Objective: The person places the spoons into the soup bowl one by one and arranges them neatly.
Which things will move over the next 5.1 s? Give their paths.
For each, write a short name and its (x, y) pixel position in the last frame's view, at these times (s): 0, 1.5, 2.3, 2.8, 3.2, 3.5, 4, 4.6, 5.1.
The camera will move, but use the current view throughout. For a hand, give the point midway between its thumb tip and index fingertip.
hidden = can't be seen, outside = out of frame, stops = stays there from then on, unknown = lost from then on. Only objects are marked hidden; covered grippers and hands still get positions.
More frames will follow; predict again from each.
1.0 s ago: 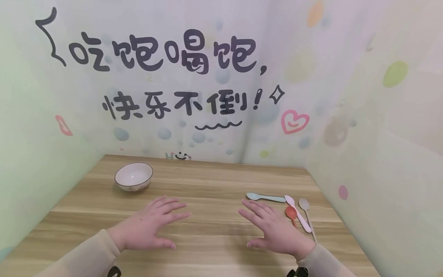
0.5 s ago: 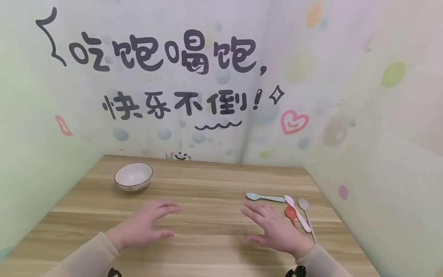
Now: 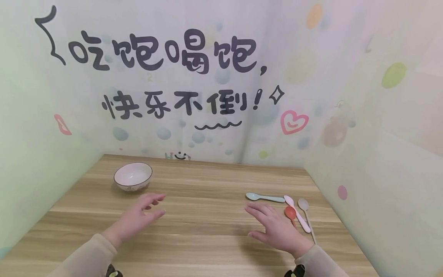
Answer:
white bowl with dark rim: (133, 177) (134, 176) (134, 176) (145, 179) (156, 182) (166, 185) (183, 195) (198, 201) (211, 204)
left hand: (166, 203) (123, 178) (126, 178) (137, 180) (148, 183) (158, 187) (173, 194) (186, 200) (199, 202)
right hand: (246, 220) (256, 211) (258, 210) (258, 210) (264, 211) (267, 212) stops

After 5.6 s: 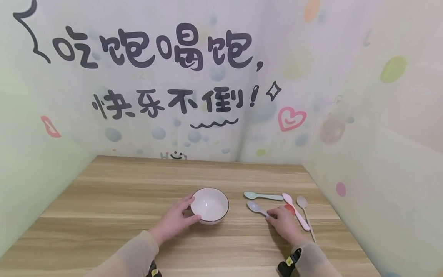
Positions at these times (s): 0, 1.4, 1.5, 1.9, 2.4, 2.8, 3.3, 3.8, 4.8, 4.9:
lavender spoon: (263, 212) (236, 195) (231, 195) (220, 200) (219, 202) (219, 202) (218, 202) (216, 202) (211, 197) (211, 197)
right hand: (265, 215) (243, 197) (239, 197) (229, 198) (228, 200) (227, 199) (226, 198) (221, 197) (215, 195) (217, 195)

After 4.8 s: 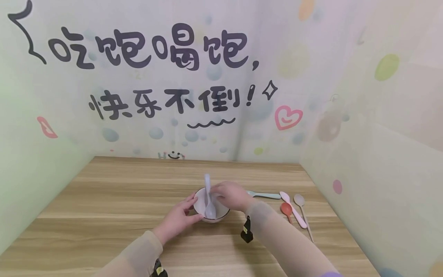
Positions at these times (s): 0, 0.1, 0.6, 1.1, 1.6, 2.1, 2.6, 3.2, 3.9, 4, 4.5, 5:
light teal spoon: (262, 195) (262, 195) (262, 195) (262, 195) (262, 195) (260, 196) (258, 196) (257, 197) (255, 199) (255, 199) (254, 201) (252, 202)
right hand: (213, 194) (214, 194) (230, 191) (251, 193) (259, 195) (258, 197) (257, 198) (255, 198) (256, 200) (256, 202) (259, 206) (254, 208)

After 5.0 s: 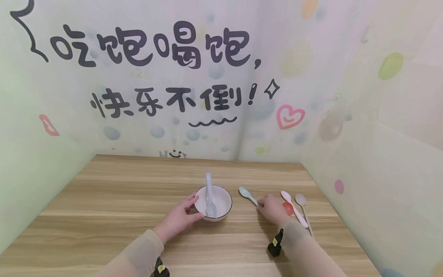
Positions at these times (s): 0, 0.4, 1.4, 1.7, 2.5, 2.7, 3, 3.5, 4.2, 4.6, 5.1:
light teal spoon: (254, 201) (252, 203) (252, 205) (252, 205) (251, 204) (251, 205) (251, 203) (249, 192) (235, 192) (231, 198) (226, 203)
right hand: (256, 207) (254, 210) (251, 208) (252, 208) (251, 208) (251, 209) (251, 207) (250, 198) (240, 194) (236, 199) (232, 203)

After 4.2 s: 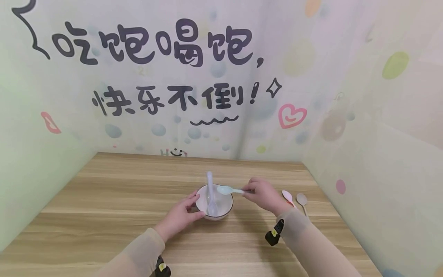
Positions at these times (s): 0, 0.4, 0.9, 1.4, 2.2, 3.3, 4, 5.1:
light teal spoon: (237, 191) (232, 197) (228, 202) (225, 203) (222, 203) (217, 195) stops
right hand: (241, 194) (237, 198) (233, 202) (230, 201) (229, 200) (227, 195) (238, 195) (267, 201)

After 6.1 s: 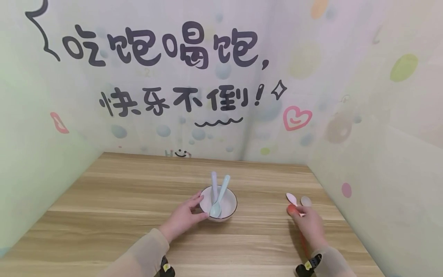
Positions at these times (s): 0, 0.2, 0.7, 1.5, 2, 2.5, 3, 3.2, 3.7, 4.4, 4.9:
red-orange spoon: (293, 213) (293, 213) (295, 219) (283, 216) (265, 210) (258, 207) stops
right hand: (292, 211) (295, 214) (295, 224) (283, 221) (266, 214) (259, 211) stops

